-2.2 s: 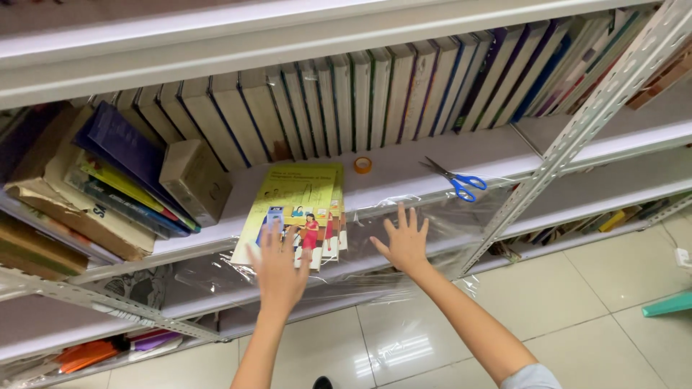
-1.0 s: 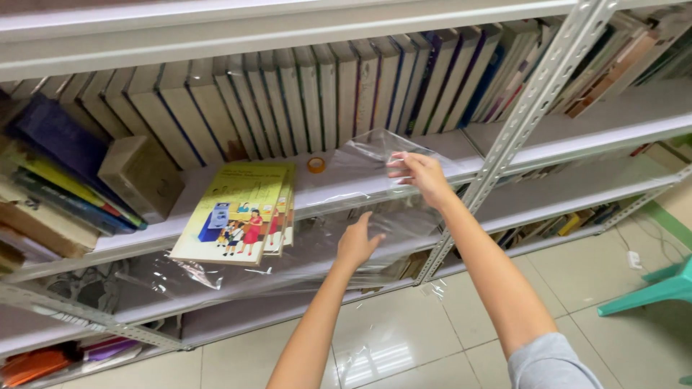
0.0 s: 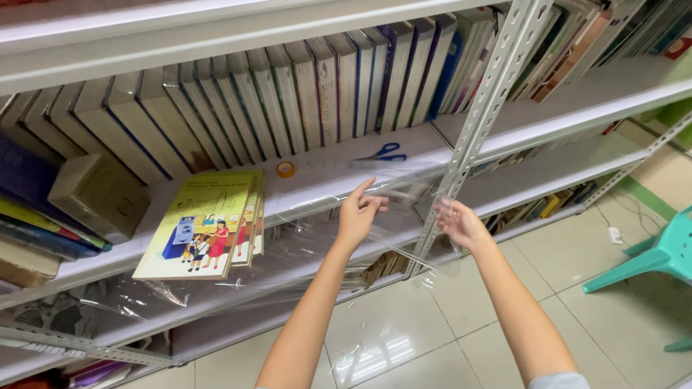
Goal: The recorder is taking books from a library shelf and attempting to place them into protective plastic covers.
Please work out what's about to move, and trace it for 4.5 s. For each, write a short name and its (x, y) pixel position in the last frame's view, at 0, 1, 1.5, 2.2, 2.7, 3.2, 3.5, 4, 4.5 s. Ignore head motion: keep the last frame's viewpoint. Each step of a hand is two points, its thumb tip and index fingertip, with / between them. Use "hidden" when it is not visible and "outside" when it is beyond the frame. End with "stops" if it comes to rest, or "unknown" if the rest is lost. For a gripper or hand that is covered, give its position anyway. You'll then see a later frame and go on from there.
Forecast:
yellow-green illustrated textbook: (198, 223) (198, 223) (198, 223) (198, 223) (198, 223) (194, 233) (196, 225) (213, 185) (234, 218)
clear plastic cover sheet: (314, 236) (322, 219) (299, 239) (297, 242) (285, 249) (278, 259) (273, 263) (209, 292) (195, 320)
left hand: (378, 200)/(374, 177) (303, 237)/(297, 218) (224, 248)/(216, 234) (155, 301)/(165, 296) (171, 286)/(177, 283) (175, 286)/(173, 281) (167, 292)/(161, 281) (156, 283)/(148, 241) (166, 213)/(202, 214)
right hand: (448, 200)/(439, 203) (496, 118)/(513, 105) (439, 165)/(451, 157) (276, 232)/(276, 230) (219, 255)/(221, 253) (215, 253)/(219, 253) (215, 244)/(226, 235) (265, 212)/(270, 199) (305, 238)/(303, 221)

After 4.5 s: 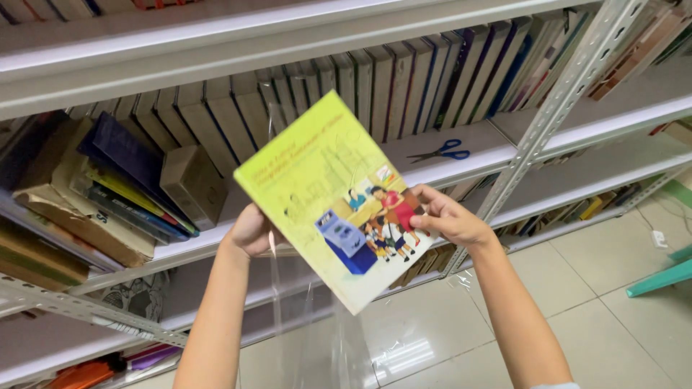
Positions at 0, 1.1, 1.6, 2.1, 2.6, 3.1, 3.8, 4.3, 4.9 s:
yellow-green illustrated textbook: (337, 200) (334, 262) (308, 260) (328, 245) (354, 211) (322, 216) (330, 209) (304, 224) (310, 221)
clear plastic cover sheet: (308, 292) (287, 310) (265, 304) (280, 291) (306, 273) (304, 278) (288, 275) (248, 265) (284, 280)
left hand: (275, 194)/(302, 197) (293, 263)/(309, 243) (270, 255)/(292, 229) (281, 235)/(297, 212) (288, 227)/(294, 209) (269, 230)/(269, 221) (233, 208)/(250, 207) (193, 204)/(211, 202) (223, 262)/(221, 258)
right hand: (415, 217)/(409, 202) (350, 254)/(359, 164) (337, 251)/(340, 202) (365, 236)/(355, 216) (383, 192)/(373, 174) (337, 185)/(348, 169) (362, 199)/(356, 200) (338, 219)/(331, 221) (337, 211)/(332, 214)

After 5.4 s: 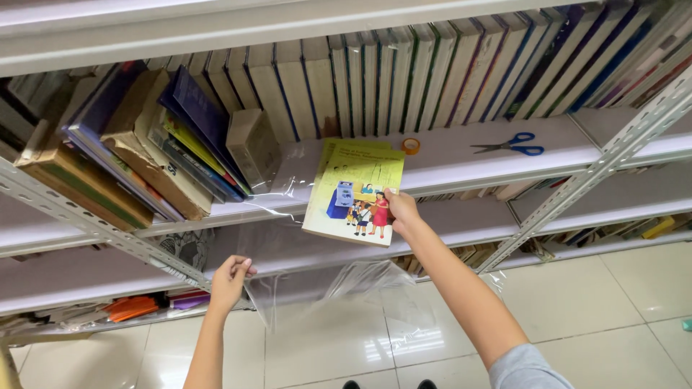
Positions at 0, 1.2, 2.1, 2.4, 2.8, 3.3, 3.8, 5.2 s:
yellow-green illustrated textbook: (356, 193) (352, 189) (361, 175) (360, 170) (358, 168) (339, 198) (365, 196) (358, 182)
clear plastic cover sheet: (324, 259) (322, 262) (326, 257) (333, 253) (333, 253) (325, 265) (315, 248) (361, 240)
left hand: (248, 263)/(251, 264) (244, 271)/(250, 275) (250, 257)/(258, 260) (262, 271)/(266, 271) (267, 269)/(270, 267) (270, 258)/(274, 258) (245, 252)/(251, 249) (366, 203)/(334, 194)
right hand: (386, 188)/(379, 192) (380, 183)/(378, 190) (386, 165)/(385, 173) (387, 160)/(387, 168) (387, 158)/(387, 166) (368, 190)/(362, 194) (388, 175)/(385, 179) (395, 159)/(395, 163)

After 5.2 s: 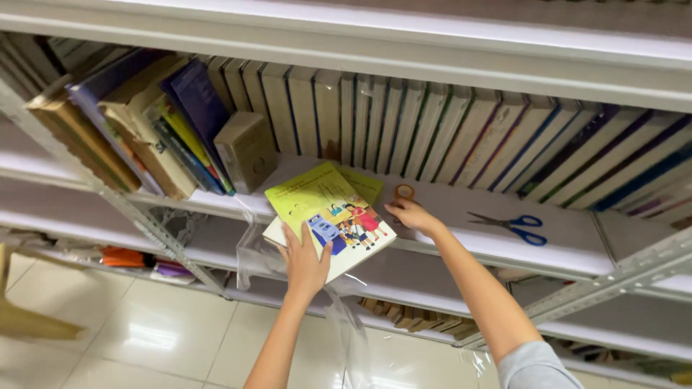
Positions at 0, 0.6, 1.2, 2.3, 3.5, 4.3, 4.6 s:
yellow-green illustrated textbook: (330, 218) (333, 213) (340, 220) (340, 225) (350, 230) (368, 214) (368, 210)
clear plastic cover sheet: (319, 276) (309, 272) (311, 273) (313, 288) (312, 280) (331, 277) (333, 278)
left hand: (331, 242)/(302, 222) (342, 256)/(306, 236) (334, 257)/(307, 239) (319, 265)/(314, 252) (301, 198)/(292, 201) (296, 208)/(307, 186) (305, 201)/(309, 186)
right hand: (386, 205)/(388, 209) (383, 205)/(381, 205) (396, 197)/(401, 191) (395, 242)/(404, 237) (393, 247)/(406, 232) (429, 215)/(436, 196) (430, 210)/(436, 193)

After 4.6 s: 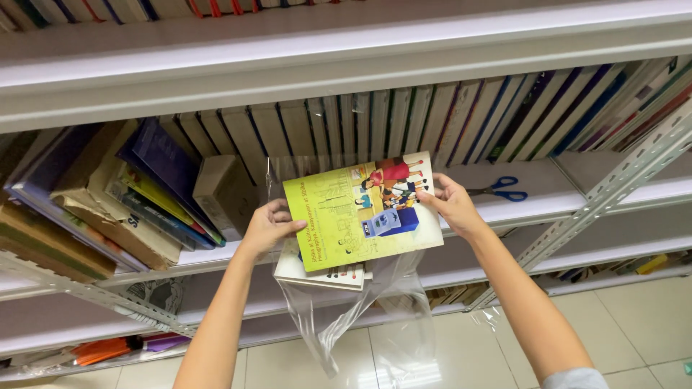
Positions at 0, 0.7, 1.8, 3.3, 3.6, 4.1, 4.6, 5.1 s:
yellow-green illustrated textbook: (364, 211) (363, 210) (365, 206) (343, 251) stops
left hand: (302, 223)/(300, 207) (292, 209)/(296, 215) (297, 223)/(295, 208) (249, 246)/(242, 240) (240, 253)/(263, 262) (270, 264)/(273, 273) (282, 288)/(284, 295) (283, 296)/(275, 301)
right hand: (422, 193)/(420, 176) (412, 197)/(420, 194) (424, 209)/(418, 180) (405, 240)/(392, 229) (406, 242)/(391, 229) (419, 218)/(399, 232) (395, 232)/(399, 231) (405, 235)/(411, 235)

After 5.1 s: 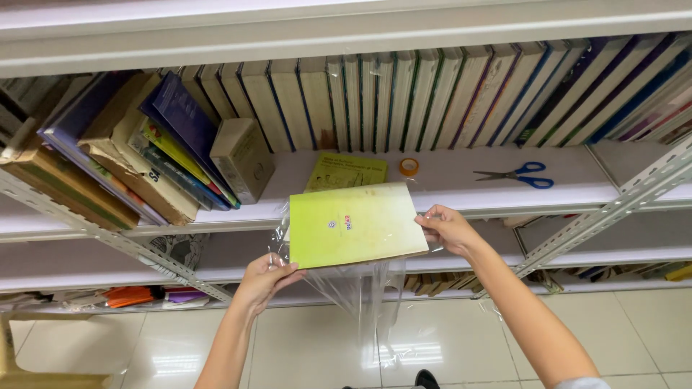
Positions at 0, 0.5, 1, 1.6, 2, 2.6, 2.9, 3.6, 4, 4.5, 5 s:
clear plastic cover sheet: (357, 270) (359, 274) (356, 270) (358, 264) (365, 266) (368, 265) (366, 264) (367, 266) (373, 263) stops
left hand: (292, 264)/(284, 267) (272, 211)/(270, 234) (277, 210)/(281, 202) (280, 205)/(287, 198) (283, 211)/(291, 202) (289, 215)/(289, 210) (283, 189)/(277, 189) (290, 209)/(287, 207) (292, 208)/(297, 212) (268, 200)/(272, 197) (316, 213)/(303, 210)
right hand: (420, 217)/(427, 218) (422, 198)/(417, 205) (418, 195)/(414, 178) (412, 185)/(408, 179) (416, 188)/(413, 179) (422, 186)/(419, 179) (423, 188)/(419, 180) (423, 188)/(418, 181) (423, 184)/(421, 179) (428, 182)/(426, 177) (432, 190)/(428, 180)

